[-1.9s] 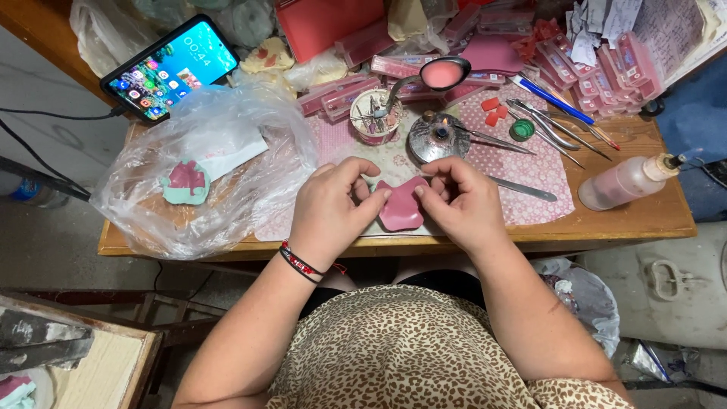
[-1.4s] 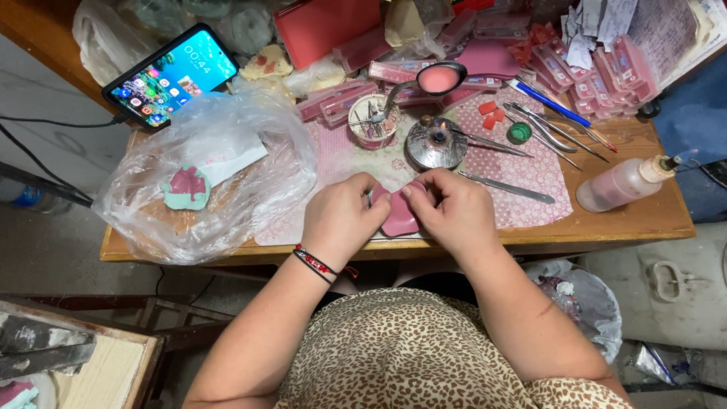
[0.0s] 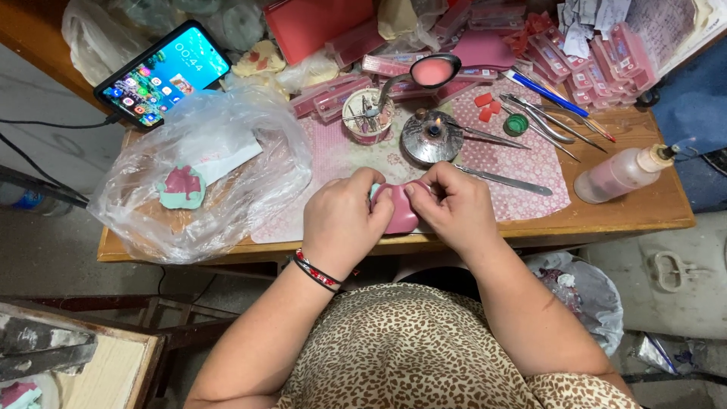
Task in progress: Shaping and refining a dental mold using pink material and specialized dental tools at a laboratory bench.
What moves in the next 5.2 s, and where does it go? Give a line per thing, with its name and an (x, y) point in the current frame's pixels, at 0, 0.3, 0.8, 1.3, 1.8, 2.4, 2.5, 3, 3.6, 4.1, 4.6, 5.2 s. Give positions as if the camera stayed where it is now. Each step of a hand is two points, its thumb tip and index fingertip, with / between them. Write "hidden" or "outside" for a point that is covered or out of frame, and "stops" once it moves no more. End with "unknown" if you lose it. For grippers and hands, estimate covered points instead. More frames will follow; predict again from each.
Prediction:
green dental cast with pink wax sheet: (399, 210) (404, 205) (401, 200) (403, 197) (406, 207) (400, 211) (400, 210) (409, 214) (405, 216) (416, 204) (417, 202) (406, 188)
plastic alcohol torch bottle: (620, 175) (620, 175) (620, 175) (620, 175) (620, 175) (620, 175) (620, 175) (620, 175) (620, 175) (620, 175) (620, 175) (503, 212)
left hand: (385, 193)/(379, 183) (401, 223)/(406, 195) (394, 212)/(402, 209) (402, 209)/(410, 208) (400, 213)/(391, 197) (397, 230)/(389, 204) (401, 227)/(396, 198) (396, 231)/(408, 195) (388, 206)/(386, 196) (398, 196)/(392, 186) (396, 194)/(392, 188) (382, 179)/(375, 172)
right hand: (411, 188)/(422, 194) (414, 183)/(426, 192) (415, 180)/(426, 193) (418, 180)/(429, 195) (401, 219)/(408, 194) (402, 231)/(404, 203) (403, 228)/(407, 203) (417, 231)/(416, 206) (418, 238)/(413, 217) (431, 192)/(441, 168) (601, 196)/(625, 198) (465, 230)/(514, 194)

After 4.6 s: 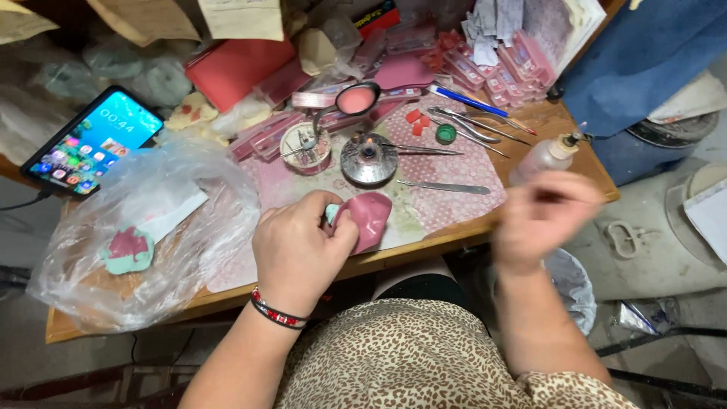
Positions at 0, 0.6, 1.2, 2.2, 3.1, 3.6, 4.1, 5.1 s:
green dental cast with pink wax sheet: (363, 220) (348, 209) (347, 210) (352, 223) (378, 240) (378, 228) (374, 237) (365, 243)
plastic alcohol torch bottle: (544, 159) (445, 216) (401, 223) (538, 167) (553, 156) stops
left hand: (341, 217)/(337, 211) (324, 206)/(316, 200) (323, 206)/(316, 201) (326, 221)/(327, 212) (360, 234)/(356, 226) (396, 278)/(383, 242) (365, 249)/(366, 248) (370, 258)/(363, 237)
right hand: (526, 186)/(543, 184) (416, 238)/(453, 196) (383, 242)/(403, 199) (515, 179)/(549, 159) (381, 219)/(394, 222) (384, 209)/(396, 223) (449, 213)/(416, 165) (377, 255)/(371, 229)

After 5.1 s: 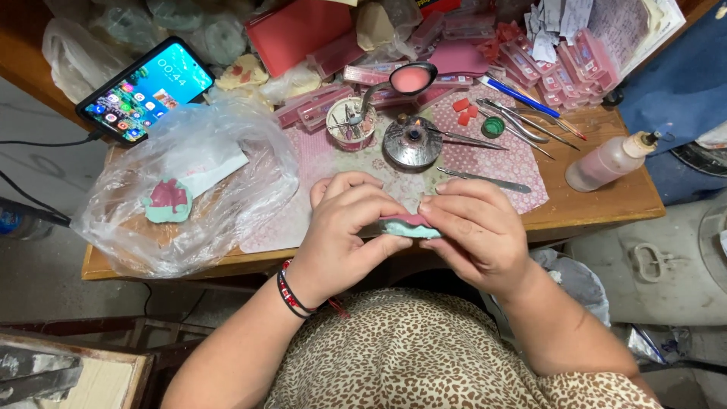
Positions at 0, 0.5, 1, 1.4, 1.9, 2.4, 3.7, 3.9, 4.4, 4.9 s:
green dental cast with pink wax sheet: (409, 225) (408, 214) (411, 218) (406, 221) (405, 220) (402, 219) (416, 268) (405, 239) (394, 189) (390, 183)
plastic alcohol torch bottle: (608, 162) (608, 162) (608, 162) (608, 162) (608, 162) (608, 162) (608, 162) (608, 162) (563, 194) (420, 245)
left hand: (412, 241)/(407, 220) (410, 231)/(403, 212) (413, 239)/(415, 236) (395, 238)/(406, 239) (397, 237)/(402, 235) (397, 240)/(394, 235) (420, 252)/(435, 228) (402, 223)/(408, 195) (381, 185)/(382, 162) (380, 178)/(373, 152)
right hand: (421, 239)/(419, 212) (420, 228)/(426, 199) (430, 229)/(424, 217) (428, 234)/(427, 224) (432, 222)/(424, 220) (424, 242)/(415, 219) (445, 269)/(422, 257) (581, 179)/(641, 195) (524, 205)/(574, 185) (398, 267)/(423, 223)

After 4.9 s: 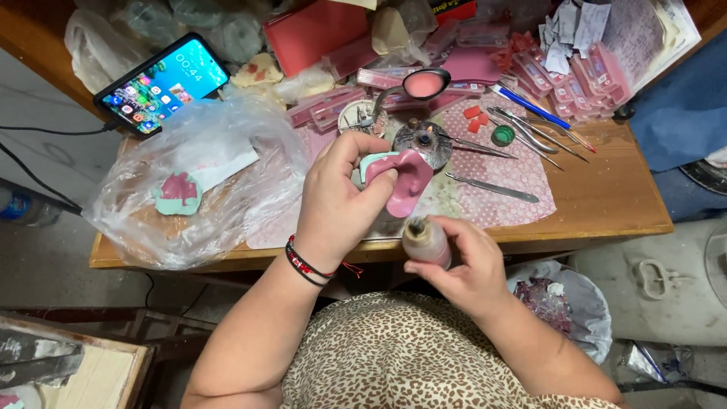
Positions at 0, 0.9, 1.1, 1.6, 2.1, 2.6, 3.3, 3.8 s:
green dental cast with pink wax sheet: (400, 180) (396, 182) (399, 186) (409, 207) (422, 228) (419, 228) (423, 225) (425, 235)
plastic alcohol torch bottle: (426, 243) (435, 244) (451, 232) (617, 177) stops
left hand: (390, 174)/(385, 147) (386, 174)/(380, 147) (389, 177)/(385, 149) (405, 194)/(400, 173) (425, 217)/(420, 177) (410, 224)/(414, 207) (423, 256)/(417, 230) (421, 244)/(413, 221)
right hand: (403, 265)/(430, 222) (418, 263)/(436, 227) (433, 250)/(453, 219) (592, 183)/(630, 167) (436, 238)/(438, 228) (431, 249)/(426, 225) (430, 249)/(426, 226) (425, 255)/(425, 236)

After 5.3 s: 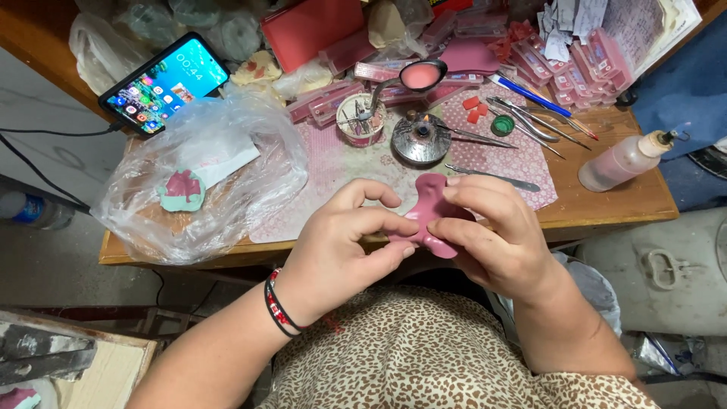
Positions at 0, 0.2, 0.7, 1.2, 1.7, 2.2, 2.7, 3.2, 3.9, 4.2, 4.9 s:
green dental cast with pink wax sheet: (429, 217) (425, 223) (428, 220) (420, 216) (423, 213) (414, 197) (395, 195) (395, 186) (392, 183) (392, 185) (387, 194)
plastic alcohol torch bottle: (622, 162) (622, 162) (622, 162) (622, 162) (622, 162) (622, 162) (621, 169) (444, 227) (431, 233) (455, 223) (614, 168)
left hand: (412, 244)/(417, 232) (406, 247)/(411, 236) (400, 231)/(392, 195) (394, 220)/(373, 181) (403, 209)/(383, 172) (424, 223)/(395, 160) (416, 227)/(378, 155) (406, 211)/(372, 148) (400, 207)/(369, 144) (400, 211)/(369, 147) (405, 226)/(374, 168)
right hand: (436, 248)/(436, 224) (431, 251)/(430, 233) (420, 243)/(430, 231) (473, 260)/(496, 174) (439, 203)/(449, 183) (504, 198)/(500, 165) (597, 175)/(640, 168) (432, 253)/(453, 209) (426, 255)/(433, 215) (454, 241)/(461, 204) (614, 177)/(675, 165)

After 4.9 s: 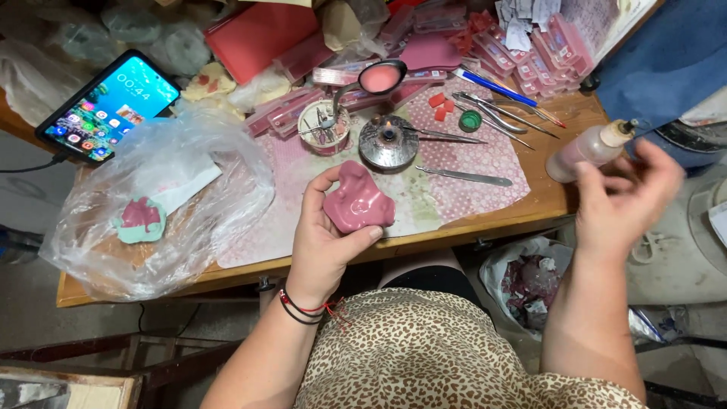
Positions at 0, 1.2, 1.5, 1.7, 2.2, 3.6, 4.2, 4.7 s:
green dental cast with pink wax sheet: (358, 201) (350, 199) (350, 200) (352, 201) (353, 202) (356, 206) (356, 205) (343, 200)
flat-handled steel scalpel: (466, 176) (459, 210) (408, 210) (393, 210) (380, 210) (387, 199) (411, 202) (611, 228)
left hand: (379, 233)/(343, 174) (367, 225)/(340, 162) (371, 229)/(346, 166) (368, 227)/(345, 166) (369, 231)/(347, 169) (367, 232)/(350, 175) (367, 233)/(348, 175) (364, 227)/(327, 166)
right hand: (586, 162)/(642, 145) (440, 208)/(462, 192) (399, 220)/(403, 207) (382, 226)/(393, 217) (377, 219)/(395, 220) (390, 210)/(402, 210) (407, 215)/(421, 213) (613, 211)/(614, 182)

